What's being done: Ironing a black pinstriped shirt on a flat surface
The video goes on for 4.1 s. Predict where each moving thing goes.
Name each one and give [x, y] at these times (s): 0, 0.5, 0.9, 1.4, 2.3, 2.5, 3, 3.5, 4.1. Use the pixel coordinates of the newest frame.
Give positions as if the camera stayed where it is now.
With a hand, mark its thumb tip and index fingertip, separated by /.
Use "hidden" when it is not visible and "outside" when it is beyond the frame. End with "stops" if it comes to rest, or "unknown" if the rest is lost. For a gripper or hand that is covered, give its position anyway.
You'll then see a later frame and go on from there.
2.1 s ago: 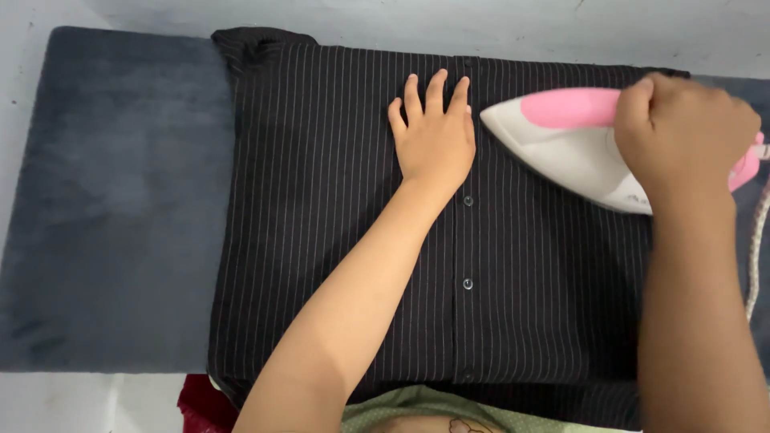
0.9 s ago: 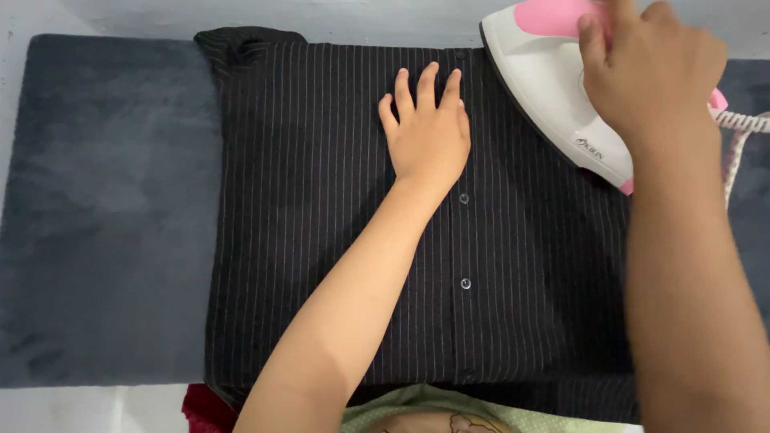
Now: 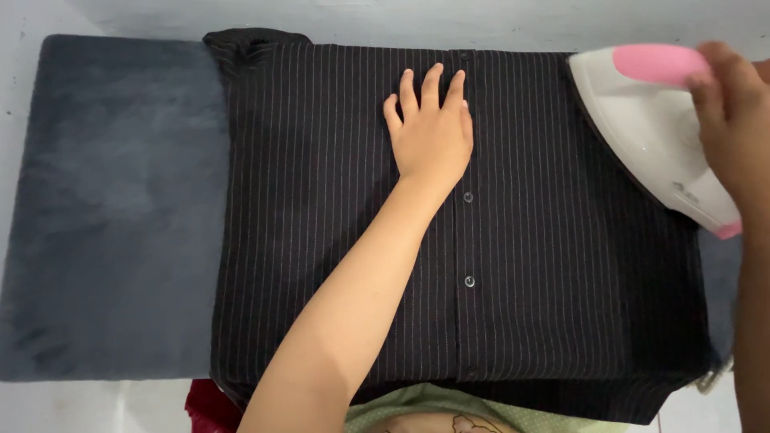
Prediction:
white and pink iron: [676, 132] [682, 137] [656, 90] [656, 117] [644, 106] [641, 126] [635, 89] [617, 135] [597, 113]
right hand: [699, 79]/[710, 58] [705, 104]/[737, 88] [663, 30]/[689, 47] [657, 52]/[711, 61] [647, 37]/[694, 57] [636, 65]/[683, 82] [632, 15]/[679, 35] [603, 66]/[654, 85] [578, 41]/[627, 55]

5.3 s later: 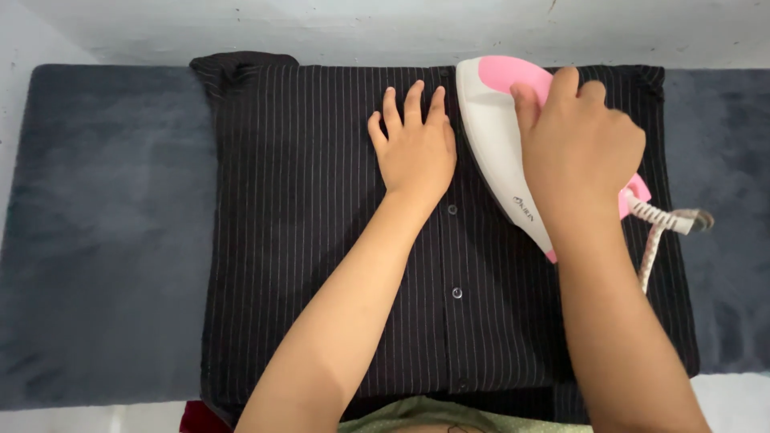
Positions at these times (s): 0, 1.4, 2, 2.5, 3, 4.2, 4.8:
white and pink iron: [545, 154] [623, 117] [646, 140] [650, 151] [647, 206] [691, 334] [601, 326]
left hand: [444, 127]/[437, 91] [444, 126]/[437, 94] [442, 128]/[437, 97] [443, 129]/[438, 99] [444, 134]/[438, 104] [436, 138]/[430, 111] [432, 139]/[426, 111]
right hand: [519, 89]/[567, 104] [615, 62]/[663, 71] [649, 115]/[690, 103] [659, 122]/[695, 112] [651, 164]/[693, 175] [705, 304]/[749, 318] [622, 301]/[642, 292]

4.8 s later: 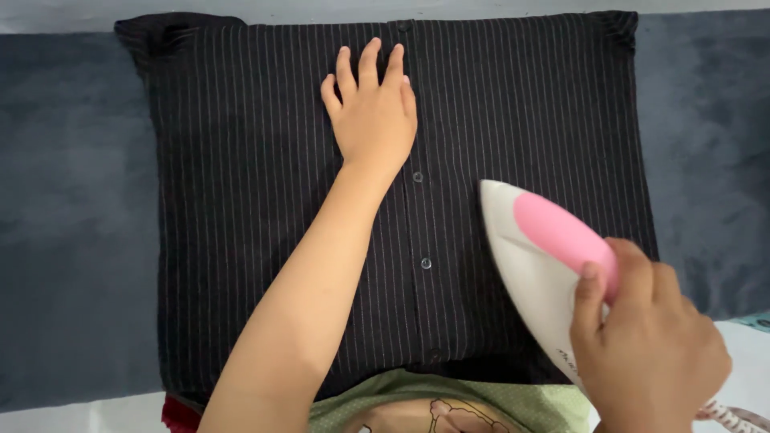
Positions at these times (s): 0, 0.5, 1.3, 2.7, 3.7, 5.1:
white and pink iron: [577, 289] [570, 307] [595, 307] [573, 160] [577, 169] [568, 81]
left hand: [404, 82]/[396, 48] [404, 84]/[395, 48] [405, 82]/[396, 45] [408, 76]/[400, 38] [410, 74]/[401, 34] [415, 69]/[405, 28]
right hand: [601, 263]/[622, 253] [581, 294]/[613, 293] [580, 347]/[612, 307] [554, 138]/[600, 123] [556, 148]/[608, 138] [555, 20]/[601, 45]

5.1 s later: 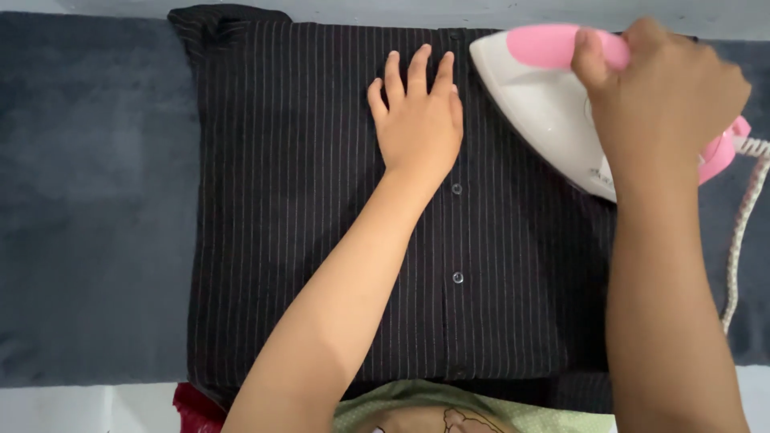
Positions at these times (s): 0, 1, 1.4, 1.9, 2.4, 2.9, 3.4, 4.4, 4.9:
white and pink iron: [602, 111] [645, 63] [610, 76] [560, 88] [558, 83] [622, 63] [637, 79] [677, 130] [670, 175]
right hand: [592, 54]/[634, 79] [671, 8]/[674, 25] outside/[640, 14] outside/[583, 30] outside/[582, 21] [633, 0]/[639, 19] [642, 24]/[675, 38] [690, 100]/[710, 108] [668, 143]/[708, 147]

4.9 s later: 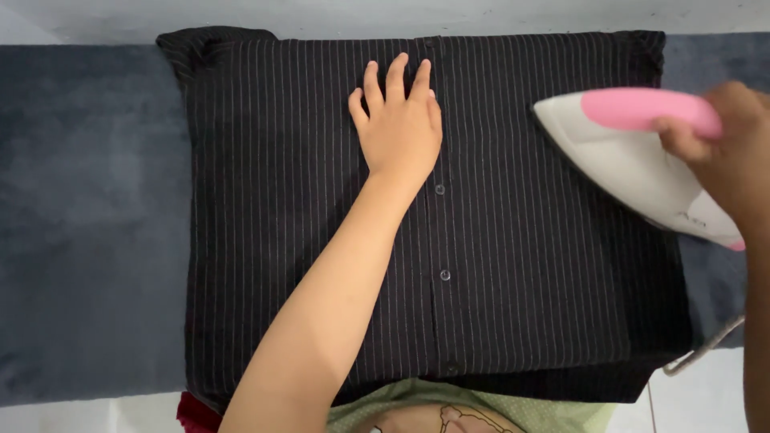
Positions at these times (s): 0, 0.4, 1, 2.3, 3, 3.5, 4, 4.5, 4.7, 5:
white and pink iron: [662, 159] [662, 232] [705, 300] [550, 325] [603, 307] [609, 320] [620, 353] [604, 302] [595, 251] [587, 196]
right hand: [657, 126]/[699, 127] [666, 212]/[713, 212] [710, 284]/[730, 284] [570, 331]/[575, 278] [587, 326]/[620, 292] [599, 371]/[620, 320] [608, 407]/[625, 353] [582, 334]/[612, 289] [576, 266]/[615, 225] [560, 195]/[611, 155]

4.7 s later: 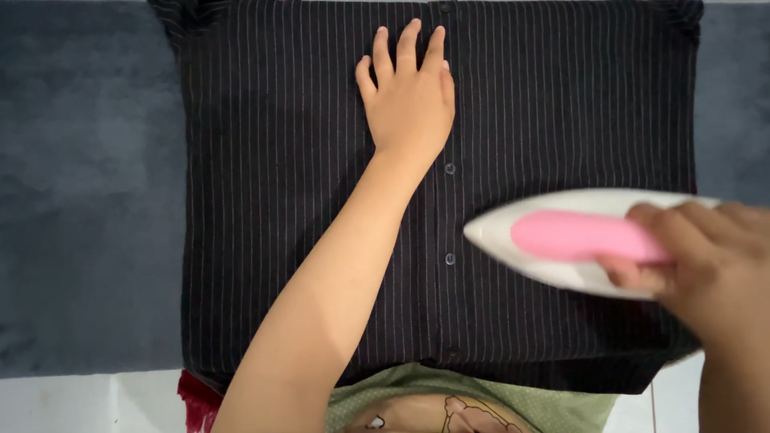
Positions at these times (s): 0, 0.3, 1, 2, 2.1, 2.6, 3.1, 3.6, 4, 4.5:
white and pink iron: [616, 243] [613, 184] [612, 265] [610, 109] [608, 92] [596, 41] [604, 42] [686, 34] [706, 73] [730, 93]
left hand: [443, 70]/[435, 29] [444, 68]/[436, 27] [444, 64]/[437, 24] [449, 60]/[440, 19] [450, 60]/[441, 18] [452, 58]/[446, 17] stops
right hand: [595, 257]/[639, 216] [584, 182]/[642, 141] [595, 274]/[636, 247] [581, 75]/[654, 73] [582, 56]/[654, 54] outside outside outside [733, 22]/outside [750, 61]/outside

